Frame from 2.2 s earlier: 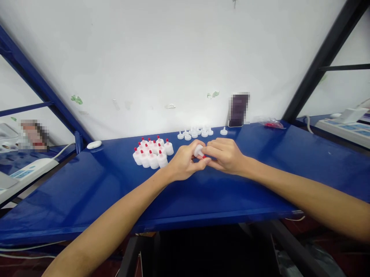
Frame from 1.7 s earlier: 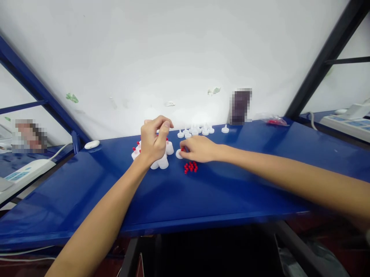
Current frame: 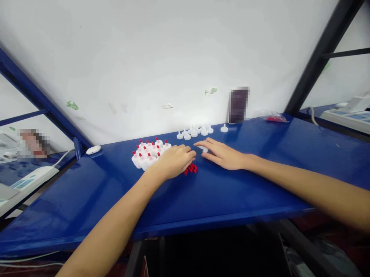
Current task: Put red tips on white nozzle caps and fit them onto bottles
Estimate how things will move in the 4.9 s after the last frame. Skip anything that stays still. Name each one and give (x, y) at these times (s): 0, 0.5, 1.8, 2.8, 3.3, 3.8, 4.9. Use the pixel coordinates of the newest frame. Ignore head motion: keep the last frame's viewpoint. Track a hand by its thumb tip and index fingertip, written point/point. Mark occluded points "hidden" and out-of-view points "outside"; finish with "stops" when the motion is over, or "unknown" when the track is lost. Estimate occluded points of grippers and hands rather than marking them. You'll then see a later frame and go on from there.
small red tip: hidden hidden hidden (202, 143) hidden hidden (196, 193)
left hand: (194, 159)/(190, 161) (195, 163)/(191, 167) (196, 150)/(196, 151) (200, 143)/(200, 146) (202, 144)/(200, 147) (204, 146)/(204, 161) (207, 154)/(200, 159)
right hand: (203, 154)/(194, 146) (203, 154)/(198, 143) (206, 155)/(200, 147) (204, 155)/(202, 144) (202, 160)/(199, 142) (201, 156)/(200, 143) (201, 158)/(208, 156)

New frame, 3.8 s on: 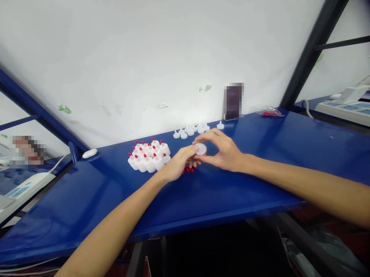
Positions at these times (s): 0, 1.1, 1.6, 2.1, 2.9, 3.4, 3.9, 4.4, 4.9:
white nozzle cap: (201, 149) (199, 148) (197, 146) (195, 147) (186, 144) (189, 156) (189, 157) (190, 156) (189, 159)
small red tip: hidden (205, 151) (214, 158) (222, 164) (199, 150) (196, 157) (194, 159) stops
left hand: (199, 145)/(200, 160) (202, 153)/(196, 158) (198, 150)/(194, 157) (196, 151)/(191, 157) (190, 142)/(191, 145) (188, 143)/(189, 158) (188, 143)/(187, 159) stops
right hand: (197, 156)/(195, 143) (196, 157)/(203, 154) (196, 155)/(198, 150) (211, 161)/(219, 156) (198, 152)/(202, 152) (196, 161)/(196, 158) (195, 162)/(194, 161) (194, 160)/(200, 164) (192, 163)/(201, 171)

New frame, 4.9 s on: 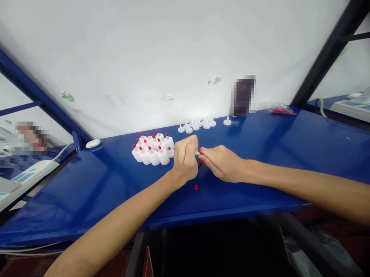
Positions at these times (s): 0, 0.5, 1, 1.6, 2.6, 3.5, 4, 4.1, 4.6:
white nozzle cap: (196, 153) (196, 149) (196, 145) (191, 142) (194, 141) (193, 141) (195, 147) (193, 146) (185, 145)
small red tip: (201, 154) (206, 161) (213, 169) (240, 199) (199, 136) hidden hidden hidden hidden
left hand: (193, 138)/(192, 155) (197, 142)/(195, 157) (192, 131)/(197, 148) (187, 129)/(190, 145) (188, 133)/(193, 142) (199, 140)/(195, 137) (197, 145)/(196, 149) (200, 146)/(196, 150) (195, 147)/(186, 156)
right hand: (198, 158)/(207, 166) (197, 149)/(214, 164) (197, 131)/(205, 164) (221, 177)/(235, 175) (195, 129)/(200, 143) (186, 150)/(195, 150) (186, 156)/(206, 156) (186, 157)/(207, 156) (183, 160)/(195, 165)

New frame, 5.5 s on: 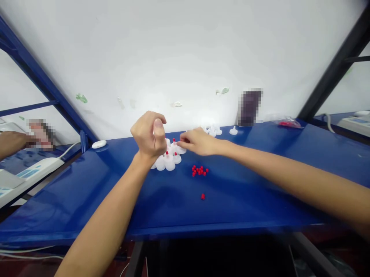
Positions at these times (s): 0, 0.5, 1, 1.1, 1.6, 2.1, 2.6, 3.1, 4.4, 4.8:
white nozzle cap: (234, 132) (234, 132) (234, 132) (234, 132) (234, 131) (234, 136) (225, 150) (218, 164) (213, 181) (215, 177)
small red tip: (203, 196) (203, 196) (203, 196) (203, 196) hidden hidden hidden hidden (205, 174) (206, 170)
left hand: (161, 121)/(168, 127) (167, 127)/(166, 135) (180, 136)/(179, 144) (198, 153)/(192, 158) (233, 201)/(217, 196) (243, 207)/(222, 200) (244, 194)/(221, 195) (194, 136)/(196, 158) (204, 144)/(211, 151) (202, 142)/(207, 145)
right hand: (178, 141)/(189, 146) (174, 152)/(184, 154) (177, 148)/(188, 152) (187, 144)/(196, 147) (234, 129)/(235, 125) (233, 139)/(230, 136) (225, 156)/(218, 146) (216, 171)/(213, 166) (209, 195)/(202, 177) (211, 187)/(203, 170)

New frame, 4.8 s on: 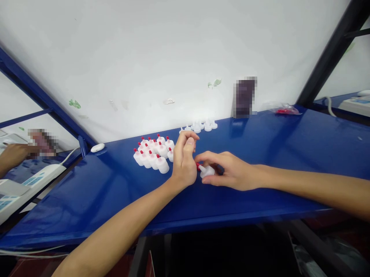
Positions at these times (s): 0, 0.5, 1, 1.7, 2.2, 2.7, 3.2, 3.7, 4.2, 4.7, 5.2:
white nozzle cap: (207, 172) (209, 151) (214, 158) (213, 164) (215, 173) (215, 175) (210, 157) hidden hidden hidden hidden
small red tip: (198, 165) (207, 143) (209, 147) (209, 153) (211, 161) (214, 162) (187, 151) (166, 143) hidden hidden hidden
left hand: (190, 138)/(197, 141) (209, 157)/(214, 135) (215, 161)/(208, 145) (215, 167)/(208, 157) (215, 175)/(207, 166) (212, 176)/(206, 167) (208, 154)/(199, 158) (233, 190)/(218, 191) (232, 188)/(218, 188) (227, 181)/(213, 180) (200, 161)/(198, 159)
right hand: (202, 183)/(194, 166) (205, 146)/(205, 146) (209, 167)/(207, 155) (217, 167)/(214, 161) (221, 172)/(221, 169) (221, 176)/(220, 170) (209, 142)/(213, 148) (166, 147)/(171, 148) (179, 135)/(180, 135) (209, 121)/(210, 119) (206, 131)/(206, 128)

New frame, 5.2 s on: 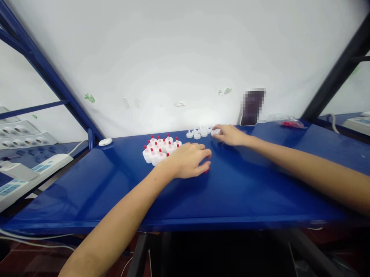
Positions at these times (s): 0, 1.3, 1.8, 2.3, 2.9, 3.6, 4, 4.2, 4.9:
white nozzle cap: (216, 132) (217, 134) (217, 150) (219, 150) (218, 145) (217, 149) (221, 152) (223, 156) (226, 166)
small red tip: hidden hidden hidden (211, 140) (213, 136) (216, 141) (218, 143) (219, 149) (222, 158)
left hand: (209, 163)/(206, 161) (208, 143)/(206, 150) (213, 146)/(210, 150) (212, 140)/(212, 141) (213, 150)/(216, 134) (214, 150)/(219, 145) (216, 153)/(222, 150) (218, 159)/(223, 139) (219, 170)/(229, 157)
right hand: (213, 135)/(213, 132) (215, 138)/(217, 135) (213, 155)/(217, 153) (217, 153)/(215, 155) (216, 146)/(207, 140) (216, 152)/(210, 147) (216, 155)/(215, 153) (220, 161)/(223, 157) (224, 171)/(225, 167)

